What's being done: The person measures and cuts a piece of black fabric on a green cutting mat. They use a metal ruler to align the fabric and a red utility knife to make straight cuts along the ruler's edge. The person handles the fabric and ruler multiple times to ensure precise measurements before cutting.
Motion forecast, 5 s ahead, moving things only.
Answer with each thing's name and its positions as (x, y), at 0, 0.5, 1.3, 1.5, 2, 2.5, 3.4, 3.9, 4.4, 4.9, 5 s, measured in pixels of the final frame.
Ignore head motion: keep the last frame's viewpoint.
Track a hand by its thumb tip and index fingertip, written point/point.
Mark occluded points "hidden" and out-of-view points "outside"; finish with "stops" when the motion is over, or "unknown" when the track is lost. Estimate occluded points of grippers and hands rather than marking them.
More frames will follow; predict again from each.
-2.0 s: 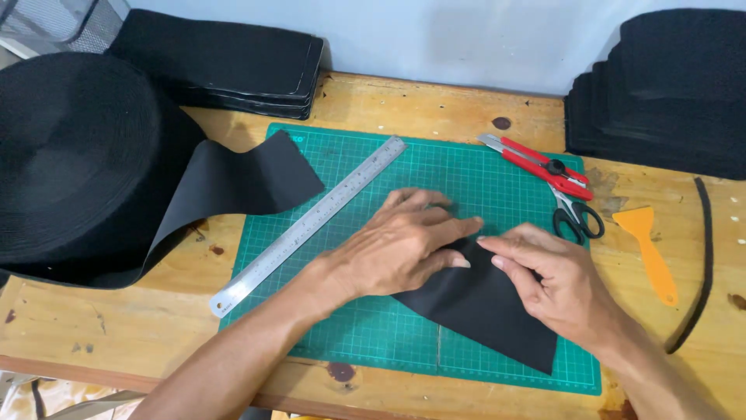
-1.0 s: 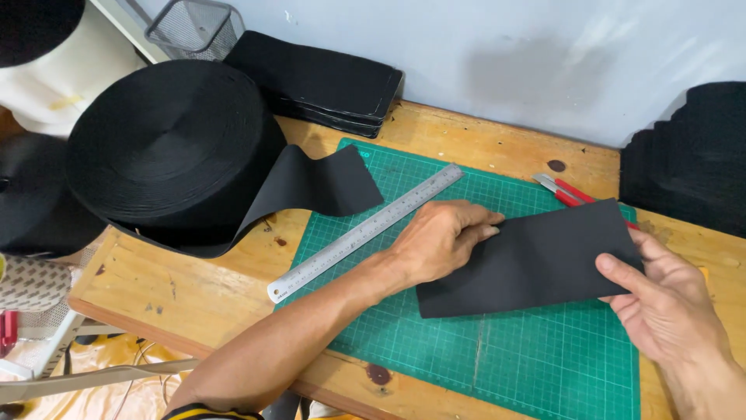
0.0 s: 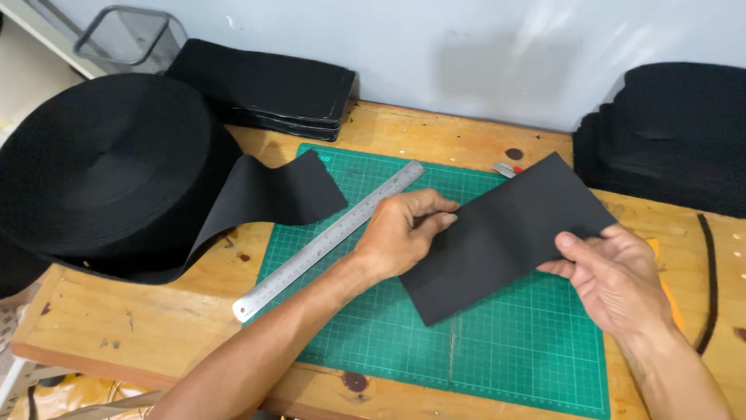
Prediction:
black rectangular fabric piece: (504, 237) (500, 250) (486, 264) (487, 266) (481, 274) stops
left hand: (450, 217)/(459, 216) (463, 230)/(468, 217) (396, 215)/(381, 184) (394, 213)/(382, 184) (382, 205)/(378, 183) (382, 205)/(378, 182) (426, 215)/(432, 192) (436, 210)/(429, 196) stops
right hand: (562, 241)/(609, 249) (552, 255)/(555, 231) (544, 253)/(552, 212) (543, 250)/(565, 211) (504, 276)/(506, 250) (496, 282)/(516, 249) (494, 290)/(521, 240) (522, 264)/(527, 235) (522, 260)/(515, 254) (532, 253)/(513, 238) (527, 255)/(517, 239)

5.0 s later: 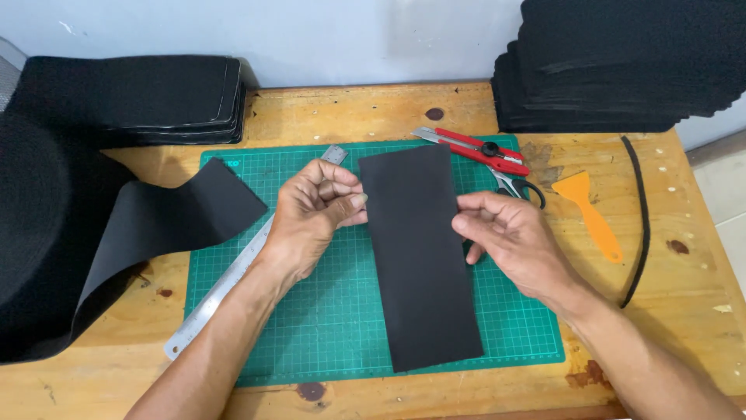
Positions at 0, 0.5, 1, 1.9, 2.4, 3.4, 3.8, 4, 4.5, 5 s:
black rectangular fabric piece: (418, 254) (422, 238) (417, 234) (424, 236) (431, 239) (413, 216) stops
metal ruler: (252, 253) (252, 253) (252, 253) (252, 253) (322, 188) (362, 242) (398, 260) (404, 274) (388, 271) (378, 292)
left hand: (360, 197)/(353, 182) (378, 217)/(379, 201) (370, 211)/(379, 195) (312, 183)/(298, 156) (317, 211)/(309, 180) (370, 243)/(382, 242) (384, 267)/(393, 269) (394, 275)/(405, 277) (384, 269)/(394, 273) (386, 278)/(397, 288)
right hand: (459, 221)/(449, 206) (467, 213)/(458, 198) (466, 219)/(458, 181) (479, 221)/(475, 218) (470, 252)/(474, 227) (465, 230)/(459, 217) (461, 243)/(452, 225) (464, 243)/(449, 235) (458, 248)/(455, 253) (456, 257)/(457, 265)

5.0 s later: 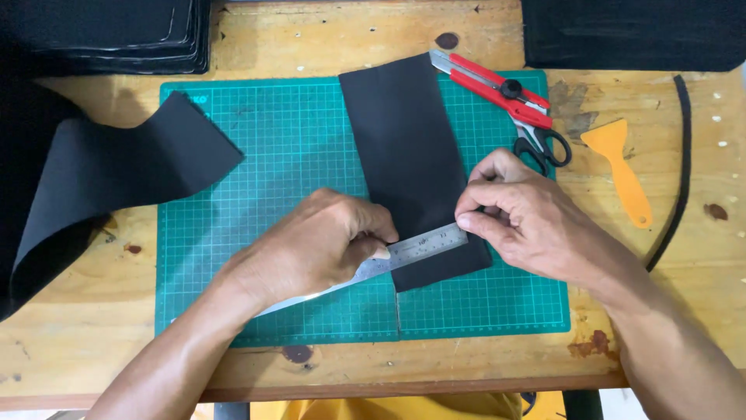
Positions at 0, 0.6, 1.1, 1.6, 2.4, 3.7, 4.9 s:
black rectangular fabric piece: (413, 170) (413, 170) (437, 161) stops
metal ruler: (367, 266) (369, 272) (395, 235) (405, 240) (400, 241) (398, 257) (396, 259)
black-handled scissors: (536, 141) (536, 141) (536, 141) (536, 141) (565, 129) (562, 158) (562, 158)
left hand: (379, 243)/(391, 254) (374, 248)/(396, 258) (393, 221)/(423, 225) (396, 227)/(421, 232) (389, 228)/(424, 231) (398, 249)/(429, 230) (384, 264)/(410, 255)
right hand: (461, 220)/(462, 228) (460, 208)/(460, 209) (490, 189)/(476, 189) (488, 185)/(480, 191) (480, 159)/(484, 144) (476, 245)/(476, 234) (475, 251)/(476, 237)

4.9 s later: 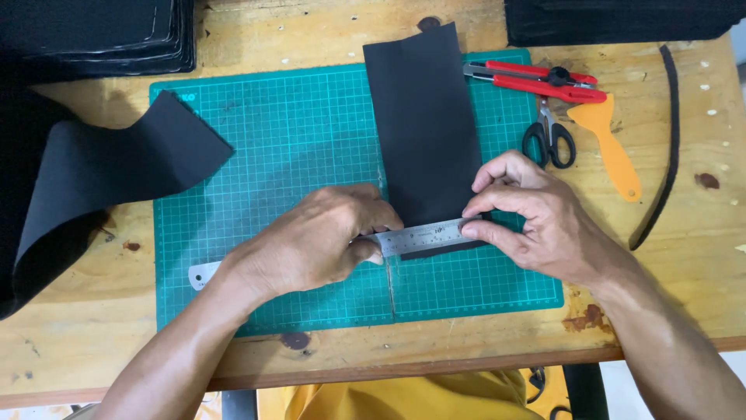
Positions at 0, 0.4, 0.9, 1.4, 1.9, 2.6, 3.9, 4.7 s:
left hand: (375, 249)/(399, 239) (382, 256)/(405, 240) (382, 264)/(405, 240) stops

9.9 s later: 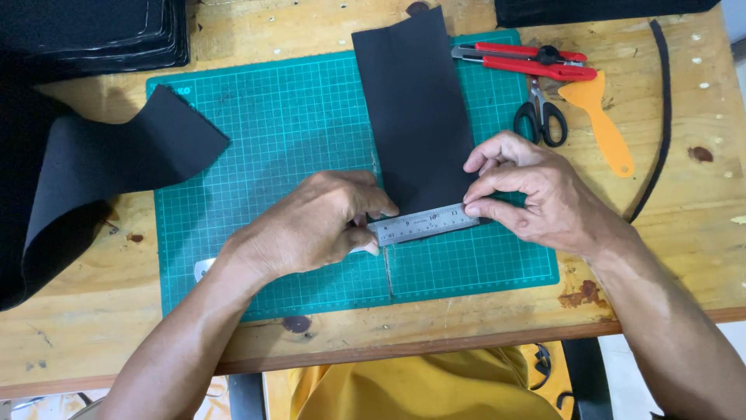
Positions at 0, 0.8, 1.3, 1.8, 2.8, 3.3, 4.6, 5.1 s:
metal ruler: (381, 231) (381, 231) (380, 232) (380, 232) (380, 232) (260, 263) stops
red utility knife: (527, 61) (527, 61) (527, 61) (527, 61) (527, 61) (527, 61) (510, 56) (552, 26)
left hand: (376, 248)/(396, 221) (376, 247)/(396, 220) (377, 249)/(395, 221) (375, 247)/(397, 220) (375, 248)/(397, 219) (437, 223)/(477, 219) (442, 220)/(477, 218) (447, 216)/(478, 210)
right hand: (466, 213)/(464, 205) (467, 213)/(463, 205) (466, 214)/(463, 206) (467, 213)/(464, 205) (463, 218)/(471, 204) (464, 218)/(478, 213) (530, 64)/(531, 49) (578, 53)/(540, 4)

